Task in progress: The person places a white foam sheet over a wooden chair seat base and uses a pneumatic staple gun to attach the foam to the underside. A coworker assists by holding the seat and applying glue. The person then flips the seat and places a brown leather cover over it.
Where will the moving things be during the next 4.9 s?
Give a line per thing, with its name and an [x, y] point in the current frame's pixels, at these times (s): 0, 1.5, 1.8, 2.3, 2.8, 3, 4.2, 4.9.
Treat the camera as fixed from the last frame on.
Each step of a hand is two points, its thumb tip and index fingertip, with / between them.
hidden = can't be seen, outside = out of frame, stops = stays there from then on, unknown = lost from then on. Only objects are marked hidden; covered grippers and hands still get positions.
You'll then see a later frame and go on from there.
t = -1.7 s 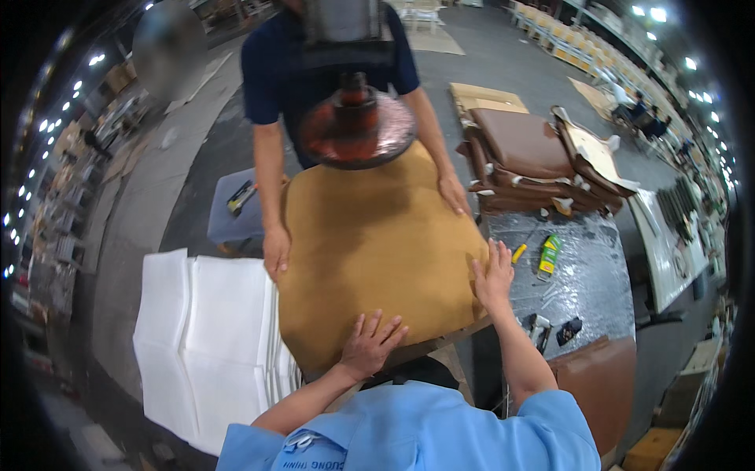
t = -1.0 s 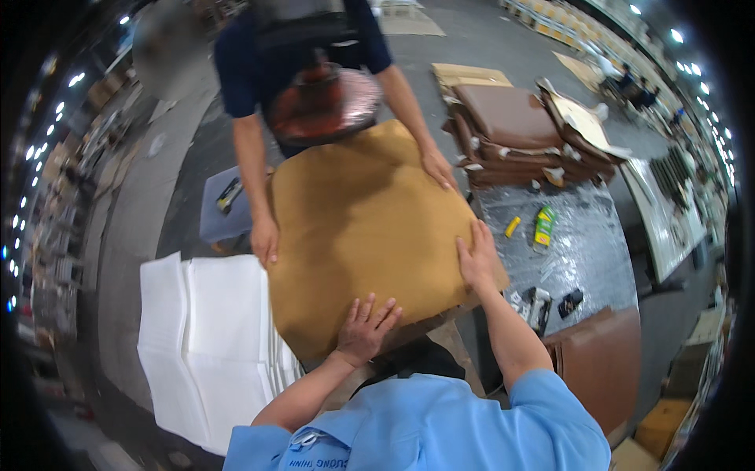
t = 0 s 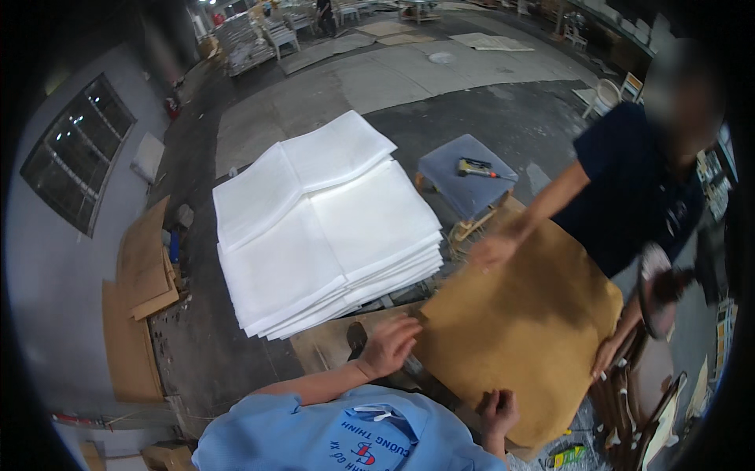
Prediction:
plywood seat base with white foam padding: [281, 268] [284, 248] [283, 253] [285, 250] [290, 252] [287, 251] [237, 201] [274, 200]
brown leather cover with tan backing: [519, 330] [573, 316] [580, 308] [531, 291] [511, 274] [538, 286] [509, 324] [536, 331]
left hand: [414, 342]/[420, 328] [289, 286]/[288, 273] [305, 316]/[298, 289] [286, 292]/[290, 270] [298, 297]/[304, 277] [295, 295]/[302, 274] [204, 172]/[205, 167] [175, 183]/[188, 151]
right hand: [495, 390]/[497, 394] [512, 412]/[523, 415] [514, 404]/[525, 406] [509, 299]/[521, 297] [502, 237]/[516, 238] [509, 313]/[523, 310] [502, 399]/[507, 400] [484, 251]/[493, 237]

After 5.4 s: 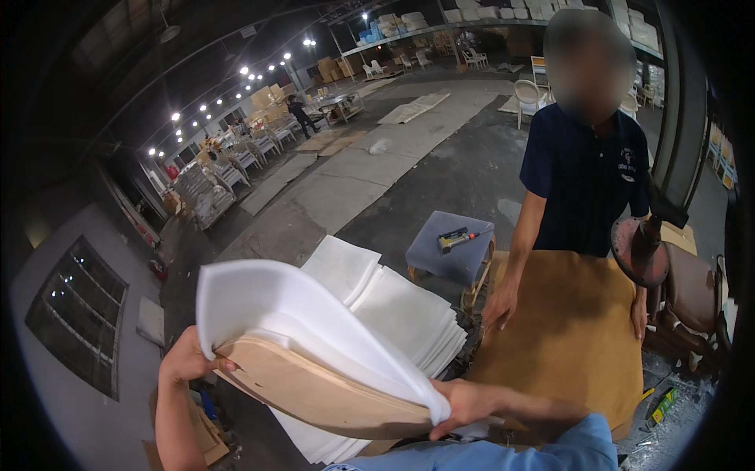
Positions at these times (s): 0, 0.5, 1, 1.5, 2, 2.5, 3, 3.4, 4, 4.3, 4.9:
plywood seat base with white foam padding: [324, 365] [248, 272] [339, 282] [465, 317] [553, 315] [579, 316] [574, 330] [569, 330] [568, 336] [570, 337] [575, 335]
left hand: [237, 375]/[232, 332] [98, 195]/[98, 158] [237, 317]/[237, 300] [360, 317]/[366, 304] [441, 321]/[451, 312] [464, 325]/[482, 317] [493, 349]/[491, 343] [496, 359]/[491, 352] [498, 383]/[487, 361] [494, 387]/[486, 365] [483, 379]/[475, 370]
right hand: [430, 436]/[406, 387] [362, 359]/[363, 317] [466, 315]/[456, 305] [554, 343]/[546, 337] [630, 335]/[621, 329] [638, 346]/[631, 339] [626, 368]/[627, 358] [625, 369]/[625, 362] [623, 379]/[627, 370] [620, 384]/[628, 373] [613, 382]/[629, 363]

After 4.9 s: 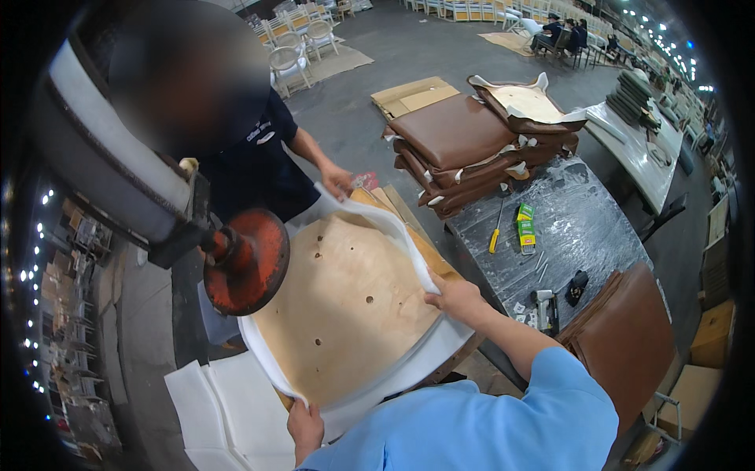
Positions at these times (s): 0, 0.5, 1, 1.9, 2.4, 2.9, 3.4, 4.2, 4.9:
left hand: [314, 405]/[303, 401] [277, 393]/[278, 390] [303, 422]/[308, 420] [273, 366]/[279, 369] [278, 365]/[276, 360] [282, 365]/[279, 360] [280, 381]/[280, 376] [269, 364]/[282, 365] [271, 369]/[282, 378]
right hand: [424, 300]/[427, 267] [446, 239]/[448, 242] [442, 280]/[441, 273] [424, 246]/[425, 248] [420, 260]/[413, 248] [421, 256]/[414, 246] [433, 266]/[431, 261] [436, 267]/[433, 262] [432, 275]/[435, 273]

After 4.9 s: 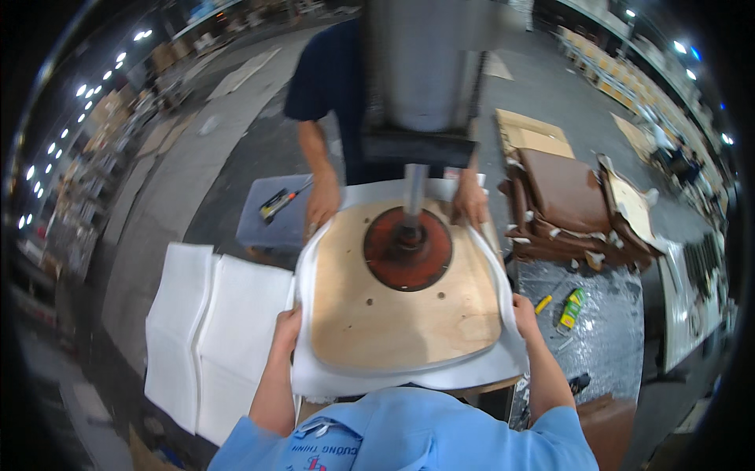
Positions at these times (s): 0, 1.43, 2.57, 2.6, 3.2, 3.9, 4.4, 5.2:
brown leather cover with tan backing: [402, 376] [402, 376] [402, 376] [402, 376] [402, 376] [393, 378] [384, 372] [385, 371]
left hand: [306, 298]/[308, 310] [312, 299]/[318, 316] [377, 344]/[386, 328] [377, 347]/[388, 330] [352, 297]/[341, 269] [339, 389]/[347, 394] [332, 363]/[342, 370] [334, 349]/[342, 369]
right hand: [501, 302]/[502, 301] [501, 298]/[516, 306] [440, 311]/[446, 293] [442, 316]/[448, 298] [465, 307]/[477, 288] [499, 367]/[496, 370] [435, 364]/[414, 382] [411, 368]/[404, 387]

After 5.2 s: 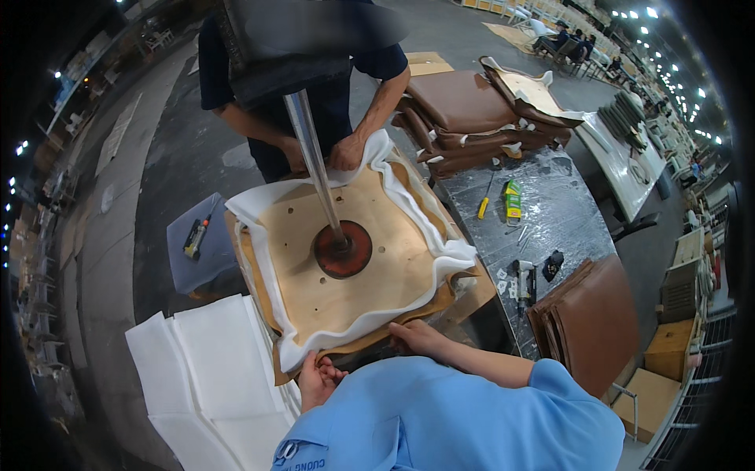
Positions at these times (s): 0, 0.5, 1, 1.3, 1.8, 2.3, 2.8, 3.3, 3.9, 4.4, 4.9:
brown leather cover with tan backing: [366, 339] [381, 330] [395, 325] [399, 318] [379, 330] [379, 330] [379, 330] [379, 330] [379, 330] [379, 330] [367, 339]
gray pneumatic staple gun: [524, 283] [524, 283] [524, 283] [524, 283] [524, 283] [523, 273] [532, 271] [537, 278] [464, 290] [486, 288] [513, 327]
left hand: [309, 348]/[327, 362] [343, 339]/[374, 347] [361, 332]/[382, 331] [356, 326]/[377, 339] [477, 343]/[468, 351] [489, 320]/[485, 329] [461, 331]/[459, 332] [465, 305]/[473, 306] [466, 326]/[461, 295] [486, 305]/[478, 281] [421, 332]/[420, 316]
right hand: [386, 324]/[391, 345] [433, 287]/[433, 307] [422, 294]/[433, 318] [424, 296]/[430, 316] [505, 308]/[500, 318] [509, 284]/[514, 283] [519, 274]/[527, 276] [538, 260]/[521, 262] [480, 250]/[450, 257] [504, 263]/[475, 269] [493, 338]/[500, 313]

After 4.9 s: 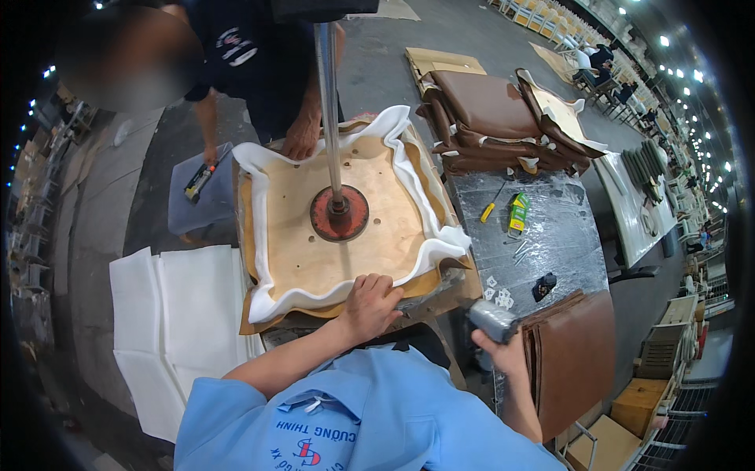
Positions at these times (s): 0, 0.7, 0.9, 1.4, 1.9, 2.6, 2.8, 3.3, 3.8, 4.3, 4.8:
brown leather cover with tan backing: [342, 309] [351, 298] [388, 281] [387, 276] [387, 271] [387, 270] [391, 268] [390, 268] [396, 265] [380, 273] [383, 273]
gray pneumatic staple gun: [493, 327] [436, 308] [433, 298] [425, 273] [420, 262] [420, 261] [423, 262] [418, 259] [428, 271] [433, 277] [432, 261]
left hand: [398, 314]/[400, 296] [390, 288]/[383, 284] [386, 275]/[378, 275] [393, 264]/[384, 266] [393, 274]/[381, 264] [393, 258]/[385, 258] [393, 258]/[386, 256] [391, 258]/[386, 257] [391, 253]/[386, 256] [360, 302]/[352, 301] [363, 307]/[355, 300]
right hand: [470, 335]/[482, 313] [423, 321]/[429, 300] [419, 308]/[425, 298] [413, 280]/[419, 277] [403, 264]/[408, 262] [402, 261]/[408, 259] [406, 263]/[411, 260] [402, 262]/[406, 258] [410, 273]/[417, 270] [415, 279]/[420, 263] [417, 270]/[423, 251]

